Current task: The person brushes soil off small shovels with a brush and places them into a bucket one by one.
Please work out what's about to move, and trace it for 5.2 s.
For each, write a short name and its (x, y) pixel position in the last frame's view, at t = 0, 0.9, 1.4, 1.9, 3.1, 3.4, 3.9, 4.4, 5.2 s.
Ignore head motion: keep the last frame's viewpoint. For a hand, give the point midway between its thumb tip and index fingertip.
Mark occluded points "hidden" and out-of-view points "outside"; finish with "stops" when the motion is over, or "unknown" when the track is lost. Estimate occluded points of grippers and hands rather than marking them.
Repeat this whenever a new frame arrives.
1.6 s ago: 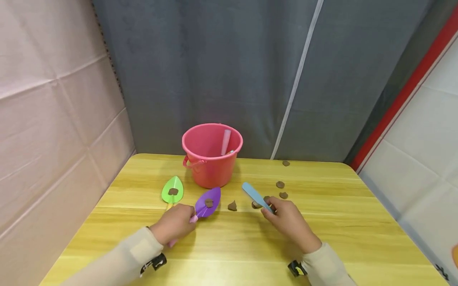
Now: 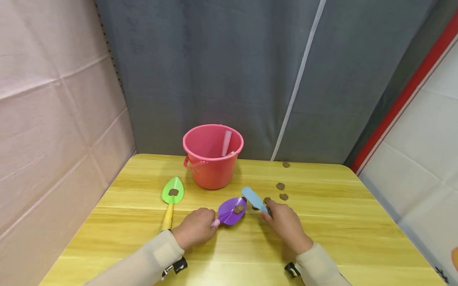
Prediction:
purple shovel with pink handle: (226, 215) (225, 217) (226, 217) (226, 216) (227, 215) (228, 213) (225, 206) (230, 209) (228, 198)
light blue brush: (255, 200) (258, 201) (243, 210) (242, 209) (244, 207) (259, 195) (238, 202) (251, 193) (266, 186)
brown soil clump: (238, 209) (259, 190) stops
left hand: (216, 228) (213, 230) (216, 227) (215, 228) (217, 227) (217, 227) (216, 218) (220, 221) (221, 211)
right hand: (262, 212) (265, 217) (252, 225) (253, 225) (253, 221) (264, 211) (248, 218) (259, 210) (273, 203)

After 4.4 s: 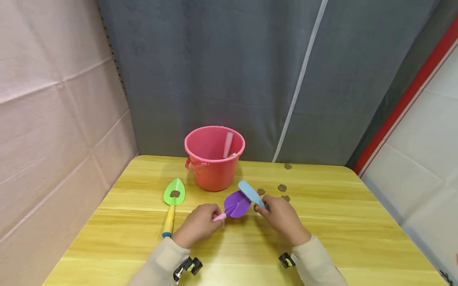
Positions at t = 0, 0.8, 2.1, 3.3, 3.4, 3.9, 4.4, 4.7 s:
purple shovel with pink handle: (231, 210) (229, 199) (230, 210) stops
light blue brush: (253, 195) (268, 187) (240, 206) (259, 196) (257, 195) (248, 204) (239, 210) (250, 202)
brown soil clump: hidden (237, 193) (242, 200) (250, 200) (248, 200) hidden hidden hidden
left hand: (221, 222) (222, 213) (224, 225) stops
right hand: (260, 211) (274, 205) (249, 221) (265, 211) (263, 211) (256, 216) (251, 225) (257, 215)

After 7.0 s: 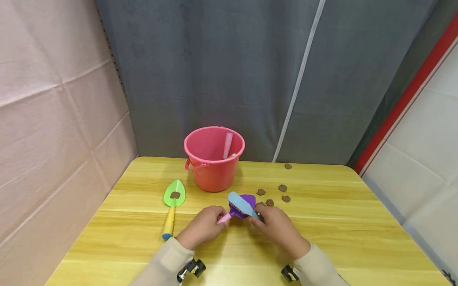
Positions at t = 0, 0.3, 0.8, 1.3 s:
purple shovel with pink handle: (233, 212) (235, 212) (231, 192) (205, 152)
light blue brush: (244, 206) (249, 202) (270, 197) (270, 198)
left hand: (226, 225) (226, 226) (217, 205) (194, 155)
right hand: (254, 221) (257, 218) (278, 213) (277, 215)

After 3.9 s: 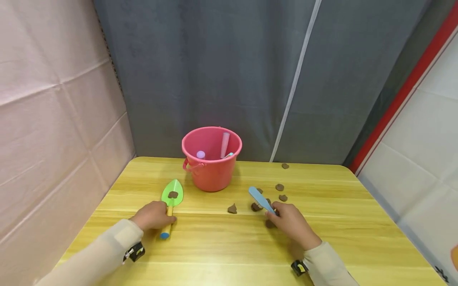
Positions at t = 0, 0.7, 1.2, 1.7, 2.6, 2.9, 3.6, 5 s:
green shovel with yellow handle: (170, 207) (177, 204) (208, 212) (232, 208) stops
light blue brush: (262, 200) (262, 201) (257, 200) (244, 205) (255, 200) (254, 197) (246, 202) (256, 198)
brown soil clump: (172, 195) (185, 192) (215, 206) (224, 205) (240, 204) (239, 202) hidden (241, 204)
left hand: (168, 221) (167, 220) (191, 229) (220, 223) stops
right hand: (269, 217) (269, 217) (264, 217) (252, 219) (264, 216) (261, 213) (254, 215) (263, 214)

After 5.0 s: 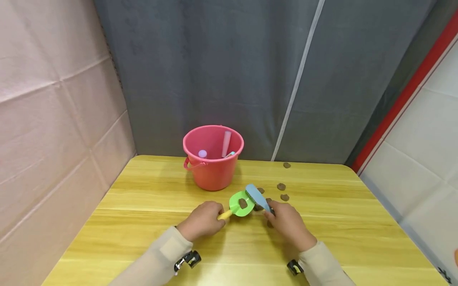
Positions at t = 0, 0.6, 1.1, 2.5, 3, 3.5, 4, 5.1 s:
green shovel with yellow handle: (235, 209) (233, 206) (234, 206) (234, 210) (233, 209) (231, 200) (230, 202) (234, 207)
light blue brush: (258, 198) (248, 206) (264, 195) (246, 204) (263, 196) (270, 195) (267, 195) (245, 203)
brown soil clump: (243, 203) (247, 199) (251, 195) (272, 183) stops
left hand: (223, 224) (223, 222) (221, 223) (223, 225) (220, 225) (218, 208) (216, 216) (224, 222)
right hand: (265, 214) (258, 223) (272, 213) (256, 218) (271, 213) (278, 213) (274, 213) (254, 219)

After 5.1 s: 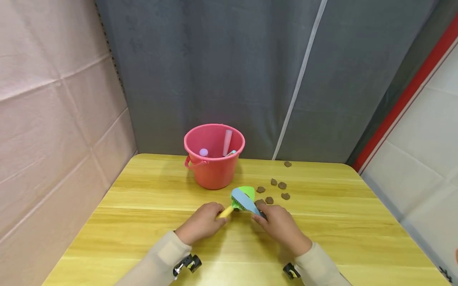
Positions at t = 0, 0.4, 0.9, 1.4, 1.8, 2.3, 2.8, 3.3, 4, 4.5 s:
light blue brush: (246, 202) (248, 202) (250, 200) (265, 192) (244, 204) (250, 203) (254, 201) (254, 195) (255, 199) (267, 193)
right hand: (255, 219) (255, 217) (257, 212) (270, 210) (256, 223) (258, 219) (262, 217) (263, 215) (262, 216) (273, 211)

